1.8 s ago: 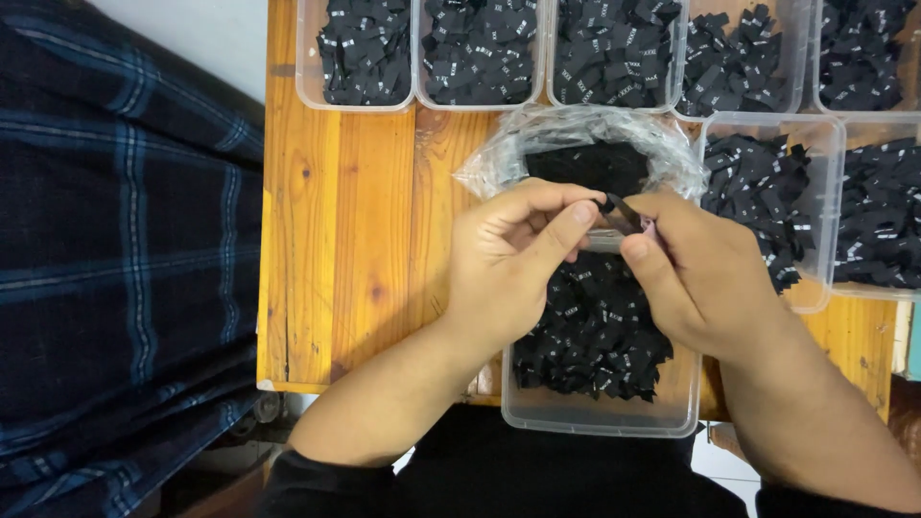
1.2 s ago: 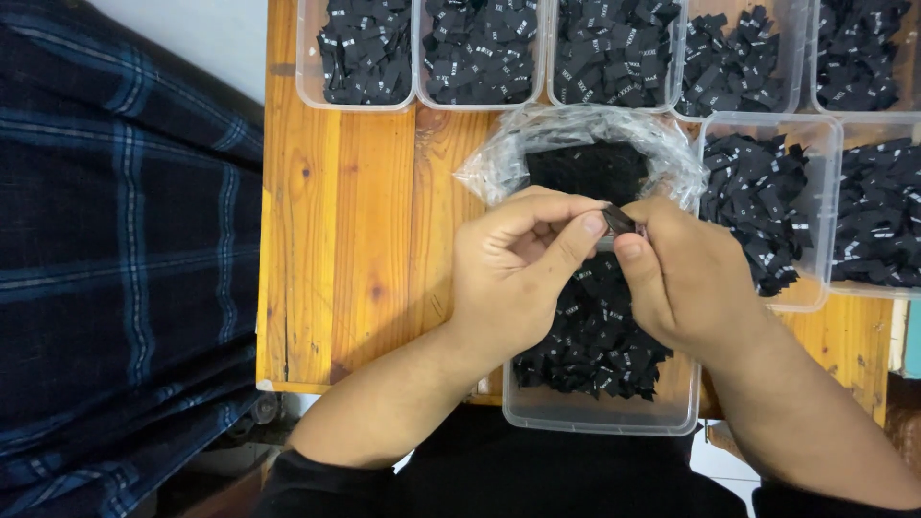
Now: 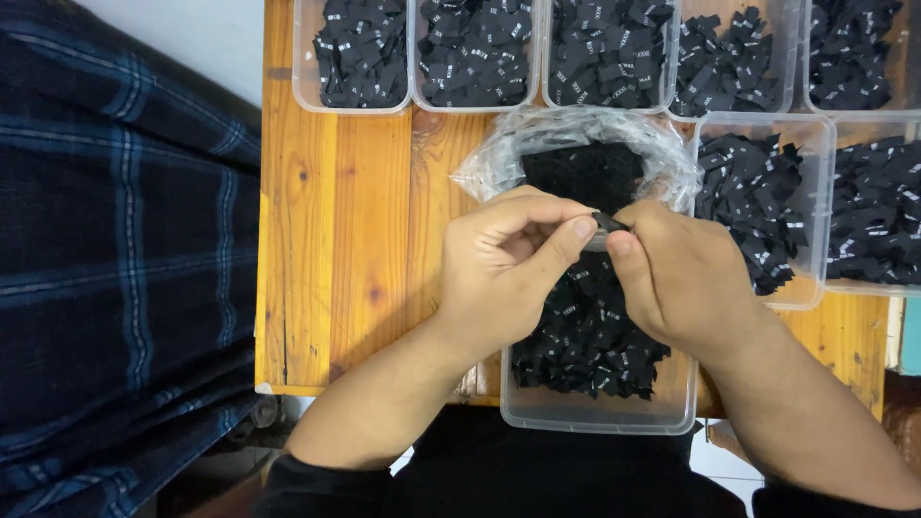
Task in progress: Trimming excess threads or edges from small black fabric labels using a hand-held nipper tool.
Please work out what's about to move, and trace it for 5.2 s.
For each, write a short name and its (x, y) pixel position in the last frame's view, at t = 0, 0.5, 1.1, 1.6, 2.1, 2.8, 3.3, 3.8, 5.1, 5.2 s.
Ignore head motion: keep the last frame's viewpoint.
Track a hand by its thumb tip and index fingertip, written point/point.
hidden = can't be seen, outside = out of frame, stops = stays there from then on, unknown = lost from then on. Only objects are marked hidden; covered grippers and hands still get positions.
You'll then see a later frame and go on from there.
pink-handled thread nipper: (625, 230) (652, 199) (676, 192) (688, 184) (705, 195) (721, 214) (720, 223) (708, 252) (716, 250) (717, 247)
small black fabric label: (597, 219) (589, 201) hidden hidden hidden hidden hidden hidden hidden hidden
left hand: (590, 224)/(593, 218) (581, 212)/(589, 188) (581, 114)/(592, 96) (599, 33)/(617, 11) (587, 153)/(611, 142) (533, 279)/(550, 297) (540, 276)/(549, 296) (597, 256)/(596, 260) (618, 256)/(629, 231) (617, 254)/(624, 226)
right hand: (621, 239)/(623, 233) (642, 212)/(652, 178) (648, 204)/(694, 152) (657, 192)/(701, 132) (664, 202)/(679, 154) (676, 190)/(673, 183) (668, 190)/(675, 192) (638, 245)/(634, 231) (637, 240)/(637, 232) (637, 235)/(638, 227)

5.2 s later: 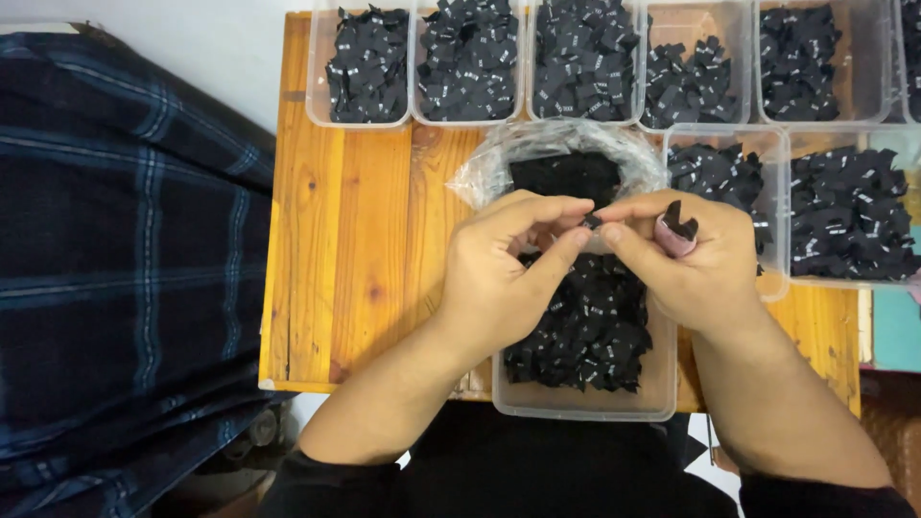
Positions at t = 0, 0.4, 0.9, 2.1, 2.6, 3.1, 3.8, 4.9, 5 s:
pink-handled thread nipper: (676, 232) (674, 230) (640, 202) (620, 236) (618, 237) (620, 235) (622, 239) (624, 229) (623, 229)
small black fabric label: (591, 222) (590, 223) (582, 215) (569, 210) (571, 215) (570, 217) (574, 219) (574, 211) (573, 211)
left hand: (584, 233)/(589, 208) (584, 234)/(588, 209) (574, 223)/(581, 204) (556, 215)/(564, 207) (562, 216)/(569, 208) (562, 219)/(570, 213) (567, 220)/(571, 218) (564, 215)/(573, 203) (565, 216)/(573, 204)
right hand: (608, 224)/(608, 217) (606, 223)/(607, 217) (637, 214)/(610, 183) (606, 244)/(592, 216) (605, 245)/(590, 217) (610, 241)/(594, 218) (609, 243)/(591, 223) (612, 229)/(596, 221) (612, 229)/(598, 224)

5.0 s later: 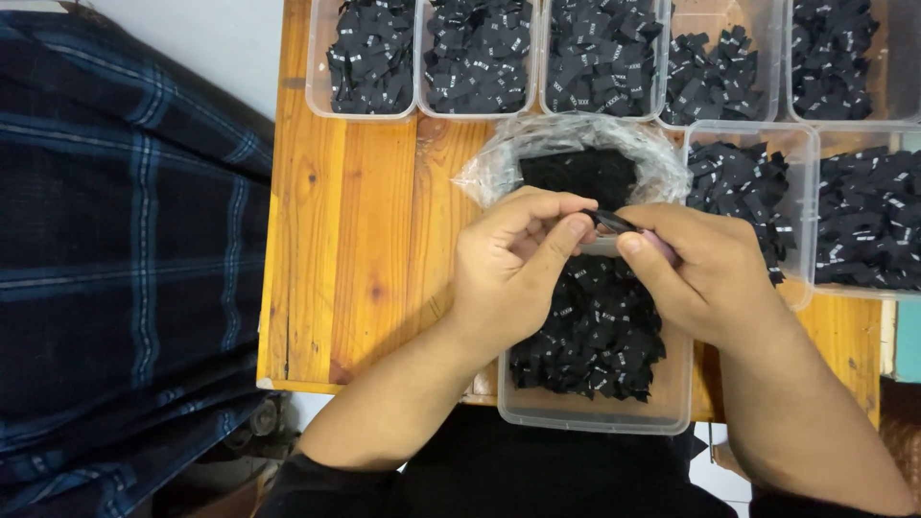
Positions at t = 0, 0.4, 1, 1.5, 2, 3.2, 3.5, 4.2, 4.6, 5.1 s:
pink-handled thread nipper: (642, 235) (643, 237) (642, 236) (642, 235) (644, 231) (658, 219) (658, 225) (644, 219) (650, 214) (689, 221)
left hand: (583, 221)/(592, 209) (587, 226)/(597, 213) (586, 227)/(595, 212) (589, 225)/(594, 214) (582, 220)/(591, 208) (482, 95)/(479, 64) (510, 120)/(521, 111) (517, 259)/(531, 272) (552, 253)/(535, 273) (605, 227)/(613, 221)
right hand: (630, 234)/(614, 227) (628, 235)/(603, 228) (626, 237)/(600, 228) (632, 234)/(616, 234) (634, 233)/(618, 219) (618, 226)/(633, 167) (613, 259)/(626, 183) (620, 231)/(617, 177) (617, 238)/(622, 171) (648, 208)/(641, 201)

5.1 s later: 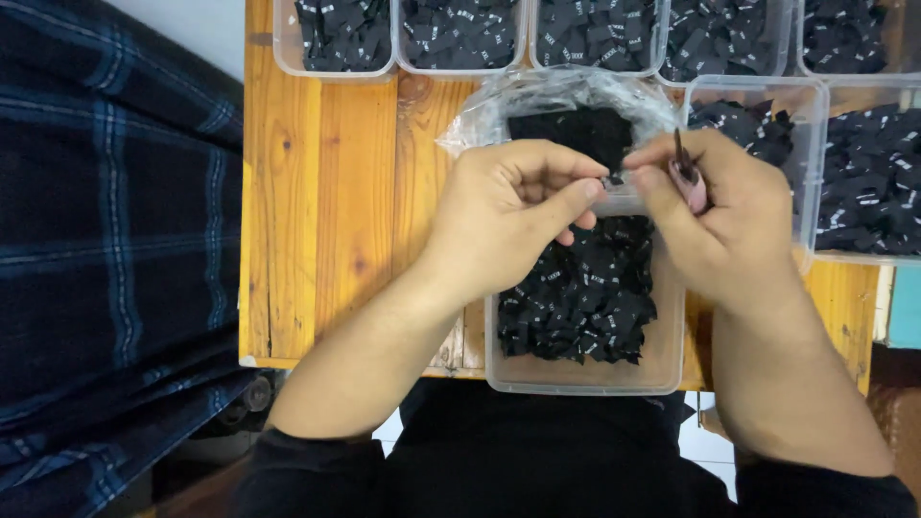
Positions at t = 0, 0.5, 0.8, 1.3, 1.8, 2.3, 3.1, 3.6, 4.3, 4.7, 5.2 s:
pink-handled thread nipper: (688, 181) (698, 196) (702, 191) (713, 197) (703, 173) (650, 178) (641, 187) (642, 188) (642, 189) (647, 189) (654, 186)
small black fabric label: (610, 180) (615, 178) (609, 178) (606, 180) (606, 167) (591, 157) (598, 165) stops
left hand: (598, 188)/(606, 182) (601, 174)/(618, 176) (605, 190)/(602, 173) (611, 194)/(611, 169) (600, 181)/(588, 162) (593, 175)/(600, 140) (594, 179)/(600, 161) (595, 178)/(601, 161) (594, 181)/(601, 163) (588, 175)/(599, 157) (587, 177)/(607, 159)
right hand: (645, 168)/(637, 160) (634, 179)/(635, 173) (643, 175)/(638, 159) (633, 182)/(641, 175) (712, 178)/(642, 150) (655, 187)/(618, 164) (636, 191)/(625, 183) (637, 190)/(622, 182) (637, 189)/(622, 187) (642, 190)/(624, 182) (644, 188)/(630, 176)

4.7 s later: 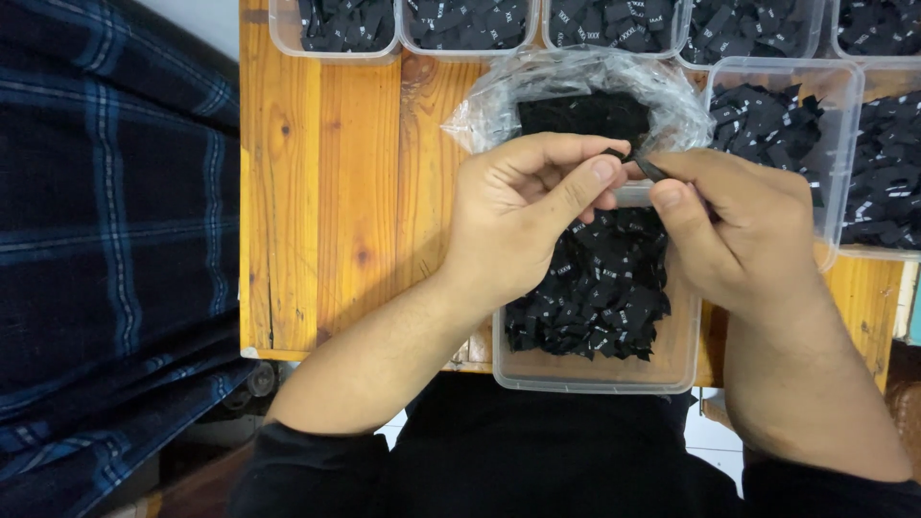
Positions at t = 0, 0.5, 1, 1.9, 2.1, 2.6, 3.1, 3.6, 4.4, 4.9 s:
pink-handled thread nipper: (671, 181) (677, 179) (864, 282) (732, 201) (712, 201) (731, 195) (728, 192) (727, 189) (659, 195) (655, 199)
small black fabric label: (616, 154) (619, 157) (607, 147) (612, 154) (623, 160) (629, 172) (640, 182) (637, 177) (608, 163) (610, 167)
left hand: (609, 167)/(621, 147) (608, 169)/(629, 150) (571, 145)/(616, 119) (607, 164)/(624, 144) (611, 171)/(627, 146) (632, 189)/(637, 150) (632, 194)/(639, 172) (633, 192)/(634, 171) (600, 171)/(612, 176) (604, 176)/(612, 177)
right hand: (665, 183)/(645, 174) (667, 181)/(651, 167) (804, 301)/(764, 253) (653, 187)/(661, 164) (635, 188)/(644, 167) (655, 175)/(662, 172) (651, 175)/(654, 175) (652, 172)/(655, 172) (654, 203)/(642, 175) (649, 202)/(632, 188)

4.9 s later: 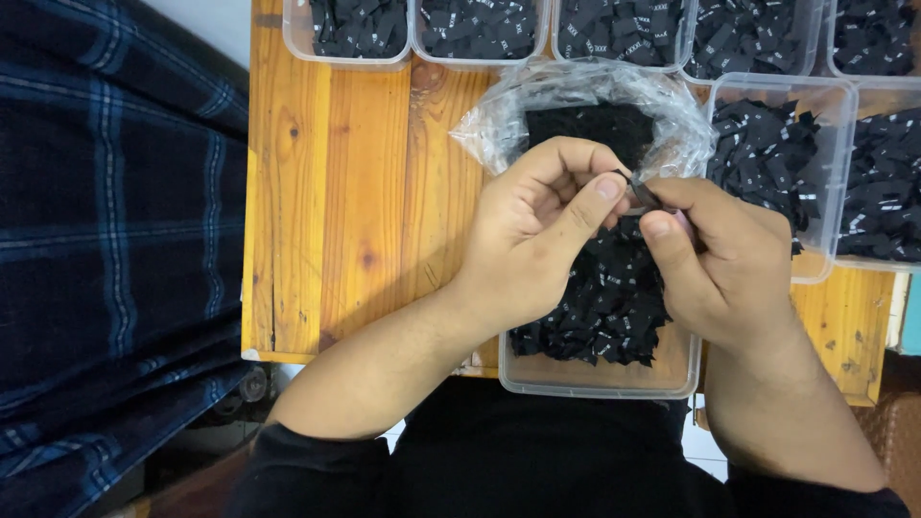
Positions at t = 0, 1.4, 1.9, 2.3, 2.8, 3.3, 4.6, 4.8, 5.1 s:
pink-handled thread nipper: (661, 209) (665, 207) (665, 208) (665, 208) (670, 208) (666, 208) (694, 194) (724, 201) (744, 195)
small black fabric label: (622, 176) (634, 185) (634, 186) (634, 186) (634, 184) (636, 187) (640, 188) (645, 189) (655, 195)
left hand: (617, 184)/(624, 186) (626, 198)/(632, 187) (627, 197)/(630, 187) (628, 197)/(631, 190) (626, 197)/(628, 187) (629, 201)/(631, 191) (632, 201)/(643, 177) (636, 206)/(649, 166) (644, 219)/(653, 152)
right hand: (655, 211)/(638, 197) (661, 211)/(641, 194) (659, 211)/(636, 196) (657, 210)/(639, 201) (664, 210)/(646, 196) (661, 211)/(640, 203) (687, 206)/(663, 173) (669, 197)/(669, 178) (682, 186)/(684, 203)

